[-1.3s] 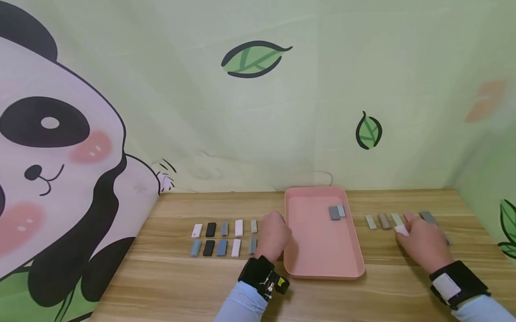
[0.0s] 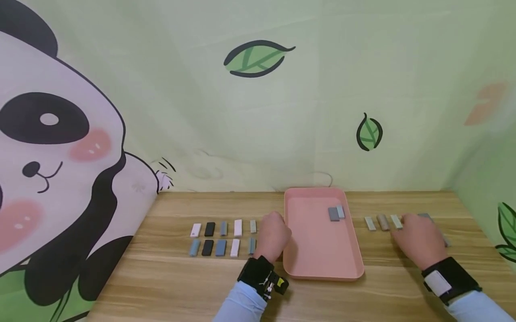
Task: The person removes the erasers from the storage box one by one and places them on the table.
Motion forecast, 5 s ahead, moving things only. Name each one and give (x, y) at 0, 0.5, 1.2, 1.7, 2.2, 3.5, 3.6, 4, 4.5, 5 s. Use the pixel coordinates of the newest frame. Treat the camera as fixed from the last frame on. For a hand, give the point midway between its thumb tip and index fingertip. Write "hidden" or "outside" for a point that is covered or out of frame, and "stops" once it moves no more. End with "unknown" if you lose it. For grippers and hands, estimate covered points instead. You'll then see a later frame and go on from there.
dark gray eraser: (333, 214) (333, 214) hidden hidden hidden (330, 233) (331, 231) (348, 208) (385, 215) (386, 232)
right hand: (382, 222) (327, 203) (321, 211) (320, 211) (317, 222) (319, 229) (317, 228) (331, 207) (367, 211) (374, 230)

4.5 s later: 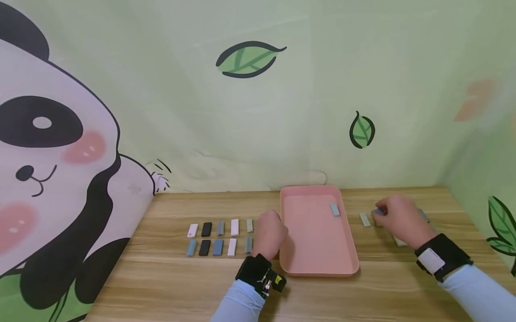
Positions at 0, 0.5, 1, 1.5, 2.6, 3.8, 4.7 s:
dark gray eraser: (379, 211) (380, 228) (379, 229) (379, 230) hidden hidden (384, 235)
small light blue eraser: (335, 209) (335, 209) (335, 209) (335, 209) hidden hidden (320, 221)
right hand: (361, 208) (368, 227) (367, 228) (366, 228) (315, 209) (320, 208) (311, 216)

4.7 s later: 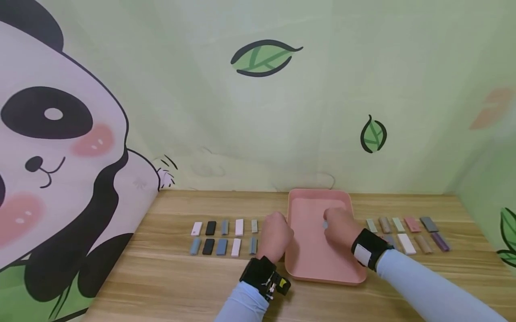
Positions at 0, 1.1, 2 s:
small light blue eraser: (326, 224) (375, 217) (373, 237)
right hand: (316, 220) (363, 213) (363, 230)

